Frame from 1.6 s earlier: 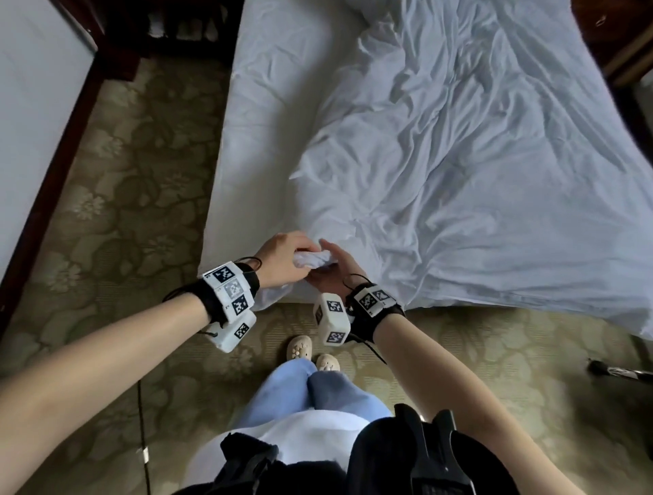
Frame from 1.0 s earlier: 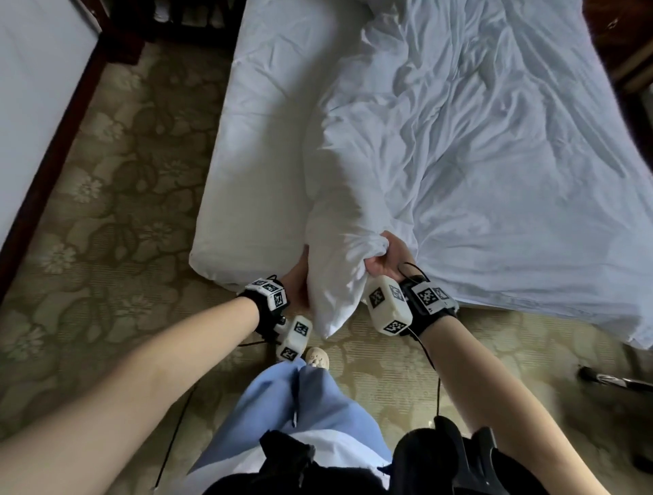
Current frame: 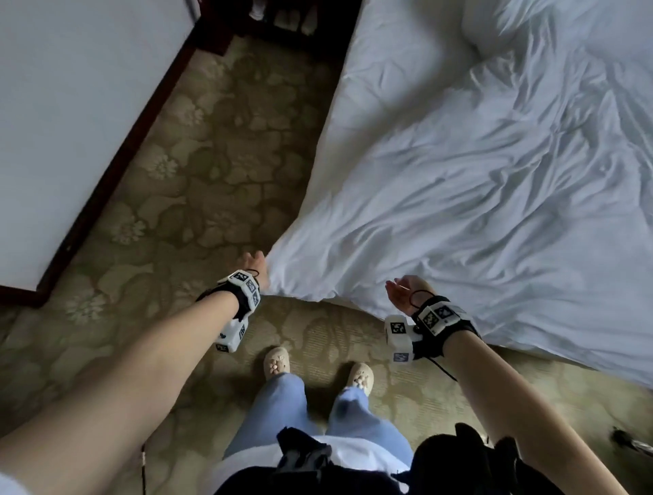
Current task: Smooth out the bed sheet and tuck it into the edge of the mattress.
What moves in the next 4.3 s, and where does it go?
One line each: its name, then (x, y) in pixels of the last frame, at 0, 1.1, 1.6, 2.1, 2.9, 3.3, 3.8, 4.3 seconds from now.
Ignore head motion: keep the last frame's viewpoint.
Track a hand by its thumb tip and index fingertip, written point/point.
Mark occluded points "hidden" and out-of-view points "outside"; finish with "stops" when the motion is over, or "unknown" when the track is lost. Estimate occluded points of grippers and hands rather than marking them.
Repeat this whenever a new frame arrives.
white duvet: (500, 189) (552, 173) (552, 173) (552, 173) (552, 173) outside outside outside
left hand: (269, 275)/(257, 260) (280, 72)/(283, 69) outside outside outside outside outside outside
right hand: (404, 285)/(398, 283) (342, 114)/(341, 112) (365, 39)/(361, 32) outside/(409, 6) outside outside outside outside

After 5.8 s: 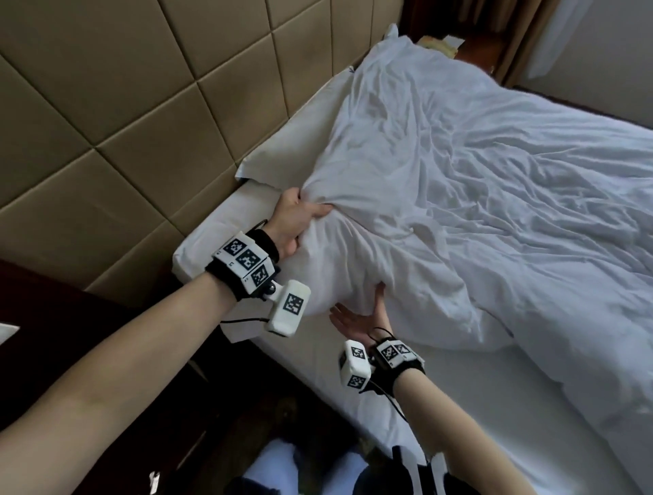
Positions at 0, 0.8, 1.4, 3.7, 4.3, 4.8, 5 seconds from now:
white duvet: (490, 214) (484, 214) (464, 227) (349, 220) (384, 219) (390, 198) (390, 198)
left hand: (331, 212)/(320, 200) (243, 342)/(238, 351) (138, 248)/(197, 251) (67, 265)/(55, 255) (153, 291)/(161, 299) (173, 215)/(175, 214) (193, 198)/(187, 195)
right hand: (375, 274)/(346, 304) (304, 260)/(290, 265) (251, 273)/(233, 277) (143, 315)/(150, 315) (173, 315)/(161, 321) (246, 204)/(236, 207) (274, 162)/(270, 162)

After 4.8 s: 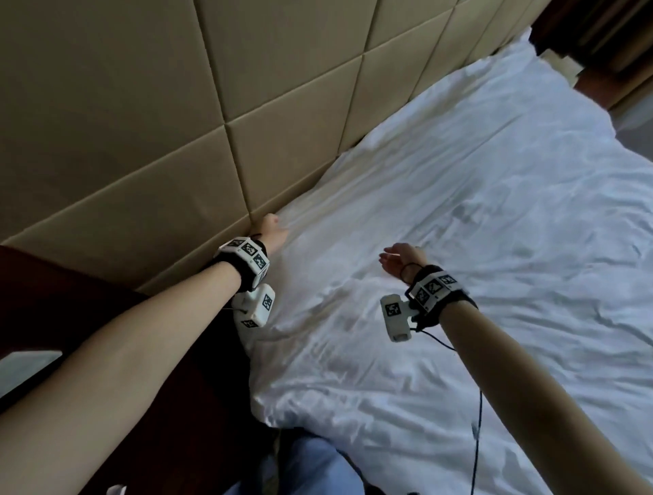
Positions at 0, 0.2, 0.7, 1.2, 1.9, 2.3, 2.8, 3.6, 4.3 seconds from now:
white duvet: (500, 255) (500, 255) (500, 255) (457, 229) (451, 213) (435, 192) (436, 199) (424, 199) (408, 304)
left hand: (290, 234)/(286, 228) (305, 208)/(292, 197) (349, 180)/(331, 176) (365, 190)/(346, 192) (364, 134)/(355, 145) (340, 126)/(334, 128) (350, 185)/(350, 167) (260, 266)/(239, 251) (254, 328)/(264, 350)
right hand: (392, 249)/(383, 253) (416, 191)/(413, 190) (427, 130)/(433, 110) (418, 157)/(414, 137) (434, 106)/(426, 105) (406, 93)/(404, 88) (419, 124)/(434, 108) (346, 194)/(341, 189) (342, 404)/(334, 417)

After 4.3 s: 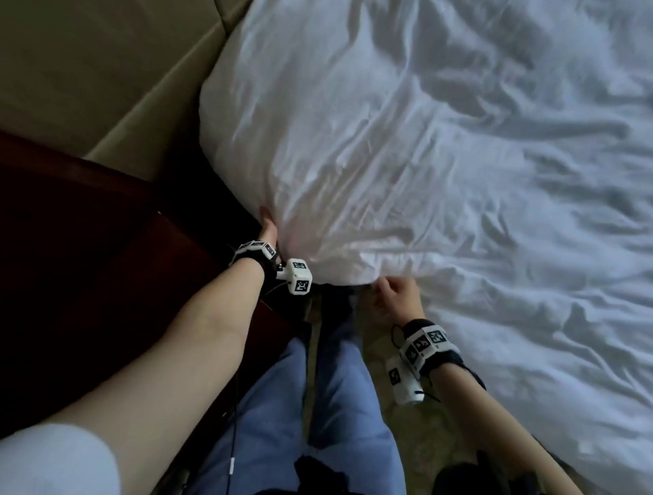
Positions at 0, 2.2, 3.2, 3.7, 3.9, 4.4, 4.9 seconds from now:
white duvet: (469, 153) (483, 247) (608, 395) (602, 392) (608, 395) outside (637, 412)
left hand: (265, 206)/(280, 232) (338, 295)/(342, 304) (539, 438)/(536, 424) outside/(586, 477) outside/(590, 488) outside outside
right hand: (382, 281)/(375, 295) (418, 403)/(427, 401) (569, 474)/(566, 471) outside outside outside outside

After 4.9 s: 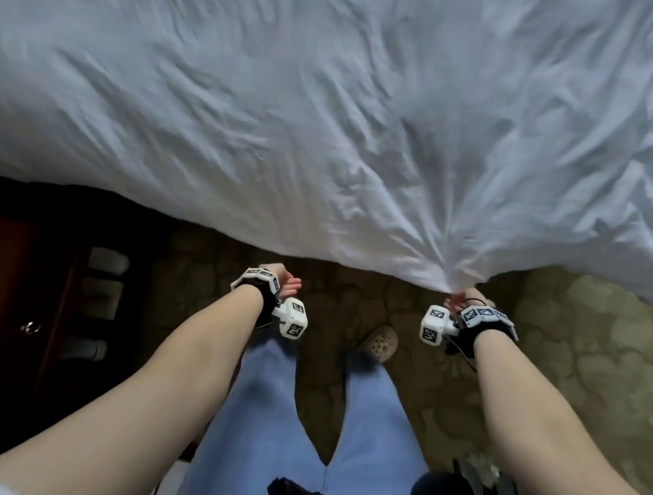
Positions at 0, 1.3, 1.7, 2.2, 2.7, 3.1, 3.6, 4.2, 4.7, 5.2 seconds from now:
white duvet: (357, 117) (533, 134) (542, 131) (575, 122) (585, 95) (610, 85) (555, 128) (576, 51) stops
left hand: (286, 277)/(298, 278) (603, 268)/(588, 272) (620, 258)/(592, 265) outside outside outside outside outside outside outside
right hand: (456, 294)/(450, 294) outside/(650, 288) outside outside outside outside outside outside outside outside

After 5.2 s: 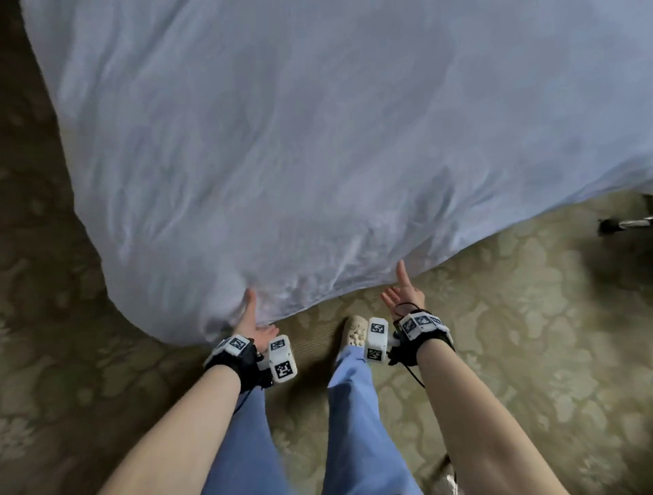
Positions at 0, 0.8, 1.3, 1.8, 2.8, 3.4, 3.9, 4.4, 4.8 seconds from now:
white duvet: (326, 128) (359, 165) (356, 204) (415, 193) (435, 143) (435, 141) (417, 135) (417, 135) (632, 95)
left hand: (254, 287)/(265, 315) (278, 320)/(284, 325) (298, 342)/(297, 346) (405, 297)/(409, 300) (494, 212)/(501, 211) (532, 231)/(538, 228) (523, 233)/(514, 232) outside outside
right hand: (392, 262)/(396, 282) (461, 250)/(449, 258) (436, 286)/(433, 298) (485, 288)/(485, 292) (608, 155)/(594, 177) outside (583, 225)/(595, 222) outside outside

